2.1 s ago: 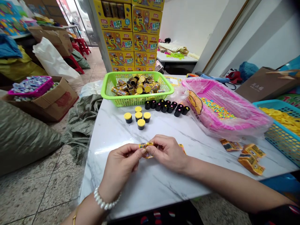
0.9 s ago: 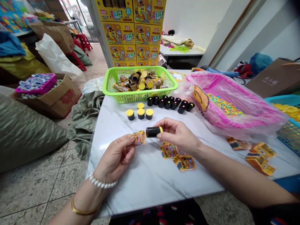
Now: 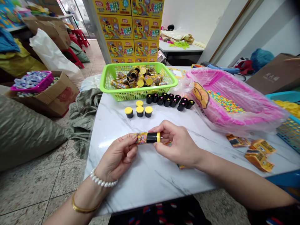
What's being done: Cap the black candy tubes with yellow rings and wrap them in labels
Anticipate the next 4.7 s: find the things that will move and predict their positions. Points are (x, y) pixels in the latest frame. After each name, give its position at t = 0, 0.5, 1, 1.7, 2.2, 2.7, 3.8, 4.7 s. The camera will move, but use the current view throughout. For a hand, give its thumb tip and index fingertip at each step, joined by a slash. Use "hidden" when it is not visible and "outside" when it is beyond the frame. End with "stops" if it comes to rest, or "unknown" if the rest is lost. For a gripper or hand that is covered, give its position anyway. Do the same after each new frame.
black candy tube with yellow cap: (151, 137) (149, 143) (146, 141) (150, 149) (144, 142) (143, 148) (144, 144) (146, 146)
yellow printed label sleeve: (141, 138) (141, 143) (140, 141) (145, 149) (139, 143) (140, 147) (142, 144) (145, 145)
left hand: (140, 137)/(140, 140) (146, 144)/(145, 133) (148, 145)/(147, 136) (153, 149)/(154, 145) (147, 143)/(147, 141) (148, 144)/(148, 148) (149, 148)/(147, 137) (144, 139)/(145, 139)
right hand: (156, 146)/(154, 136) (155, 149)/(150, 136) (155, 147)/(150, 142) (155, 148)/(153, 138) (153, 152)/(148, 137) (156, 154)/(146, 151) (150, 156)/(151, 141) (151, 151)/(143, 139)

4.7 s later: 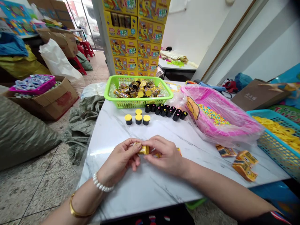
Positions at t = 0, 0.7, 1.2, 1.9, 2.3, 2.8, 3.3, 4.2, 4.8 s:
black candy tube with yellow cap: (143, 149) (137, 132) (132, 145) (137, 152) (135, 147) hidden hidden hidden hidden
yellow printed label sleeve: (142, 149) (136, 133) (131, 145) (136, 152) (135, 147) hidden hidden hidden hidden
yellow printed label sleeve: hidden (161, 156) (161, 156) (161, 156) (161, 156) (161, 156) (161, 153) (142, 149) (149, 146)
left hand: (143, 143)/(143, 144) (128, 138)/(127, 133) (138, 147)/(140, 141) (137, 143)/(141, 152) (134, 140)/(138, 146) (142, 149)/(140, 146) (150, 153)/(147, 149) (140, 145)/(138, 154) (140, 144)/(141, 151)
right hand: (148, 155)/(142, 143) (138, 136)/(138, 131) (137, 142)/(136, 139) (140, 154)/(135, 146) (137, 156)/(131, 143) (149, 106)/(148, 105) (163, 147)/(163, 147) (151, 151)/(152, 150) (147, 141)/(152, 148)

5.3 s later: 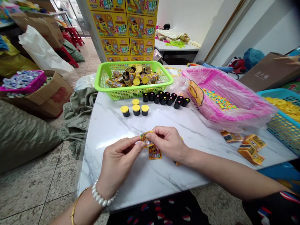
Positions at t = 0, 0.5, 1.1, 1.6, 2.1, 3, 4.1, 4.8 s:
black candy tube with yellow cap: (145, 110) (145, 110) (148, 113) (144, 128) (143, 128) (144, 132) (148, 129) (147, 132)
yellow printed label sleeve: (146, 138) (139, 143) (134, 136) (134, 133) (132, 134) (133, 136) (135, 134) (135, 135)
left hand: (143, 144)/(144, 139) (140, 140)/(141, 144) (132, 136)/(135, 137) (133, 133)/(134, 136) (130, 133)/(132, 134) (132, 135)/(132, 136) (135, 136)/(135, 137) (135, 136)/(135, 137)
right hand: (146, 136)/(150, 144) (141, 137)/(147, 144) (149, 114)/(149, 110) (148, 126)/(145, 124) (149, 125)/(147, 126) (148, 132)/(150, 129) (152, 130)/(153, 126) (149, 135)/(153, 129)

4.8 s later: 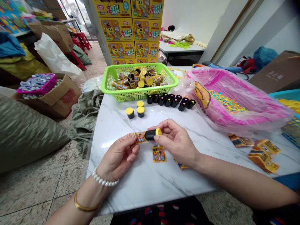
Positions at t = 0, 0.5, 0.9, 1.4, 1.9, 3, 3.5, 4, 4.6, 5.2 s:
black candy tube with yellow cap: (152, 134) (151, 138) (147, 141) (146, 143) (146, 142) (136, 127) hidden hidden hidden hidden
yellow printed label sleeve: (141, 137) (141, 138) (141, 142) (141, 143) (144, 142) (135, 128) hidden hidden hidden hidden
yellow printed label sleeve: (159, 154) (159, 154) (159, 154) (159, 154) (159, 154) (159, 154) (159, 154) (153, 148) (151, 138) (150, 140)
left hand: (140, 138)/(140, 139) (139, 136)/(140, 138) (146, 146)/(145, 137) (150, 149)/(147, 139) (146, 140)/(147, 137) (130, 136)/(133, 129) (136, 135)/(136, 139) (151, 146)/(148, 151) (140, 139)/(140, 143) (144, 142)/(143, 143)
right hand: (155, 137)/(158, 132) (153, 144)/(153, 134) (156, 148)/(149, 136) (153, 151)/(152, 142) (151, 155)/(147, 133) (141, 130)/(139, 121) (150, 146)/(148, 139) (152, 145)/(148, 135) (150, 134)/(153, 143) (150, 137)/(152, 144)

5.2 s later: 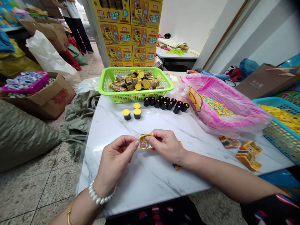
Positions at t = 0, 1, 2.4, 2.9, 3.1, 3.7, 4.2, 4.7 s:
black candy tube with yellow cap: (137, 114) (137, 114) (137, 114) (142, 120) (143, 132) (142, 133) (144, 137) (144, 136)
yellow printed label sleeve: (146, 141) (147, 139) (139, 143) (133, 137) (134, 136) (131, 137) (133, 137) (134, 137)
left hand: (141, 142)/(140, 144) (142, 143)/(138, 143) (139, 141)/(138, 145) (130, 137)/(133, 137) (130, 136)/(132, 136) (131, 136)/(131, 136) (131, 137)/(131, 138) (134, 138)/(133, 139)
right hand: (146, 138)/(148, 145) (146, 140)/(148, 144) (139, 117)/(147, 120) (145, 119)/(146, 114) (149, 131)/(146, 125) (147, 134)/(147, 128) (148, 140)/(148, 133) (148, 139)/(149, 132)

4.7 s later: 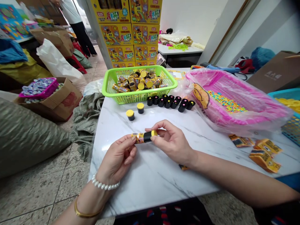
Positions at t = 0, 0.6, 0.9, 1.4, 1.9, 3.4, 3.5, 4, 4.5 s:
black candy tube with yellow cap: (149, 136) (147, 138) (144, 142) (143, 140) (143, 141) (145, 146) stops
yellow printed label sleeve: (138, 138) (139, 138) (139, 142) (140, 141) (139, 142) (143, 145) (143, 147) stops
left hand: (139, 139)/(137, 140) (143, 144)/(138, 129) (149, 148)/(146, 136) (147, 144)/(146, 137) (145, 143)/(144, 138) (148, 147)/(146, 140) (149, 149)/(147, 141) (144, 139)/(145, 143) (145, 140)/(146, 142)
right hand: (152, 139)/(153, 133) (153, 141)/(152, 132) (154, 146)/(147, 139) (152, 145)/(147, 138) (154, 146)/(147, 138) (149, 150)/(153, 147) (152, 153)/(154, 148) (149, 152)/(149, 143) (150, 153)/(148, 144)

